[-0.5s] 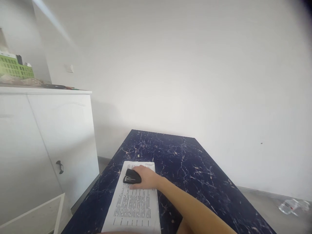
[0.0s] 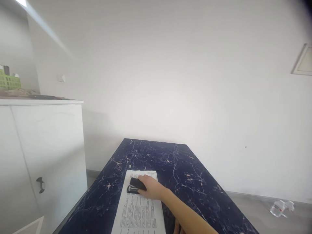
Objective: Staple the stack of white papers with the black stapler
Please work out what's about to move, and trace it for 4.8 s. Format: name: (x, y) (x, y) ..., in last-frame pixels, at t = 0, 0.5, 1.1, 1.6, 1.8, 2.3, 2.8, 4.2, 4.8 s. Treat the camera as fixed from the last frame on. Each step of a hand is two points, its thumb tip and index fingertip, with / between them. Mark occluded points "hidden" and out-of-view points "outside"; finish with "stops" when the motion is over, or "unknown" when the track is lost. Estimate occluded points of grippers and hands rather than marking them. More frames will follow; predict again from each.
stack of white printed papers: (140, 205) (162, 204) (164, 200) (164, 201) (162, 200) (161, 189) (161, 183) stops
black stapler: (137, 186) (158, 183) (179, 172) (190, 180) (187, 180) (186, 181) (185, 182) (184, 184) (182, 185)
right hand: (140, 192)/(139, 185) (160, 188)/(158, 183) (181, 177)/(179, 172) (192, 182)/(188, 176) (191, 183)/(186, 176) (190, 184)/(184, 178) (189, 186)/(183, 181) (187, 179)/(180, 178) (182, 178)/(182, 184)

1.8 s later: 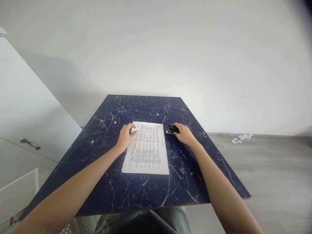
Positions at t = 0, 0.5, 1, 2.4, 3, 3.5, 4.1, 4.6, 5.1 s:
stack of white printed papers: (147, 148) (146, 140) (145, 136) stops
black stapler: (173, 130) (171, 131) (170, 132) (169, 134) (166, 135) (166, 135) stops
left hand: (135, 132)/(136, 129) (137, 129)/(137, 123) (136, 128)/(136, 119) (137, 128)/(137, 122) stops
right hand: (176, 132)/(172, 127) (175, 133)/(170, 128) (173, 135)/(168, 131) (172, 130)/(166, 129) (167, 129)/(167, 134) (167, 130)/(167, 134) (167, 130)/(168, 135) (167, 130)/(167, 134) (166, 130)/(167, 132)

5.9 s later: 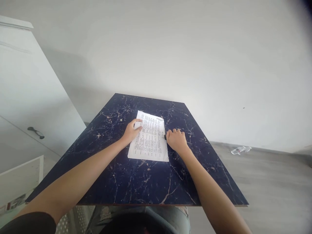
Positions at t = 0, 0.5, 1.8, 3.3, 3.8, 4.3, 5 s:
stack of white printed papers: (149, 136) (151, 138) (159, 142) (157, 142) stops
black stapler: (166, 136) (173, 137) (163, 129) (154, 134) stops
left hand: (141, 127)/(142, 122) (141, 128)/(143, 123) (151, 141)/(152, 133) (139, 122)/(144, 123) (135, 121)/(139, 123) stops
right hand: (168, 132)/(170, 135) (173, 139)/(171, 134) (164, 131)/(165, 129) (162, 133)/(159, 128) (163, 138)/(161, 130) (166, 136)/(165, 136) (166, 136)/(166, 137)

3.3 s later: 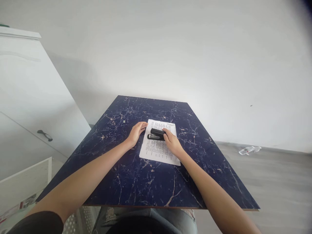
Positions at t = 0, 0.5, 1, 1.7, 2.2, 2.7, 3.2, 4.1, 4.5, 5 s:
black stapler: (157, 135) (158, 134) (158, 135) (158, 135) (157, 134) (159, 135) (153, 133) (152, 133) (165, 126) (157, 135)
left hand: (142, 123)/(147, 124) (137, 122)/(141, 124) (138, 123)/(142, 125) (138, 122)/(142, 124) (138, 122)/(143, 125) (137, 121)/(142, 122) (137, 120)/(147, 123) (144, 127)/(146, 125) (142, 127)/(146, 127) (152, 137)/(157, 135)
right hand: (165, 134)/(161, 129) (166, 139)/(164, 130) (169, 136)/(168, 136) (169, 136)/(169, 138) (166, 139)/(167, 133) (164, 139)/(163, 135) (163, 137)/(158, 134) (163, 139)/(157, 137) (167, 132)/(170, 131) (161, 138)/(162, 136)

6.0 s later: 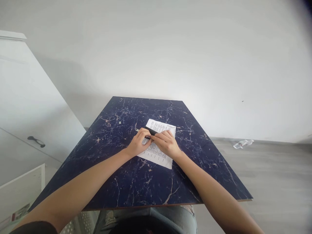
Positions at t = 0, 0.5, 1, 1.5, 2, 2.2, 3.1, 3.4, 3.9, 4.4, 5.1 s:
short strip of staples: (119, 122) (119, 122) (119, 122) (119, 122) hidden hidden (132, 122) (134, 123) hidden hidden hidden
left hand: (150, 139)/(151, 136) (148, 138)/(150, 138) (148, 139)/(152, 140) (148, 138)/(151, 139) (124, 121)/(124, 118) (122, 124)/(120, 121) (132, 120)/(134, 117) (134, 120)/(137, 120) (143, 130)/(145, 130) stops
right hand: (155, 139)/(150, 137) (182, 127)/(184, 126) (183, 128)/(186, 124) (184, 128)/(185, 126) (184, 126)/(184, 123) (182, 126)/(182, 124) (182, 127)/(180, 126) (182, 127)/(180, 126) (183, 128)/(179, 126) stops

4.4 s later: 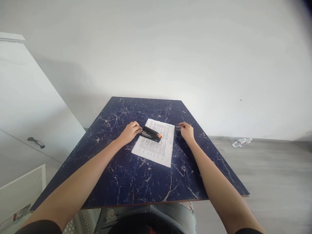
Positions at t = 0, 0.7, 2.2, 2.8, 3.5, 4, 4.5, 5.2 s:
black stapler: (151, 134) (151, 134) (151, 134) (151, 136) (151, 137) (152, 136) (163, 126) (178, 126)
left hand: (141, 130)/(143, 130) (141, 130)/(143, 130) (137, 126)/(137, 126) (139, 136)/(138, 134) (145, 138)/(143, 132) (145, 139)/(144, 134) (142, 130)/(141, 126) (141, 132)/(141, 129)
right hand: (182, 127)/(178, 125) (183, 128)/(178, 125) (177, 125)/(176, 125) (159, 141)/(154, 132) (158, 141)/(154, 134) (153, 141)/(151, 132) (166, 129)/(166, 124) (179, 128)/(179, 124)

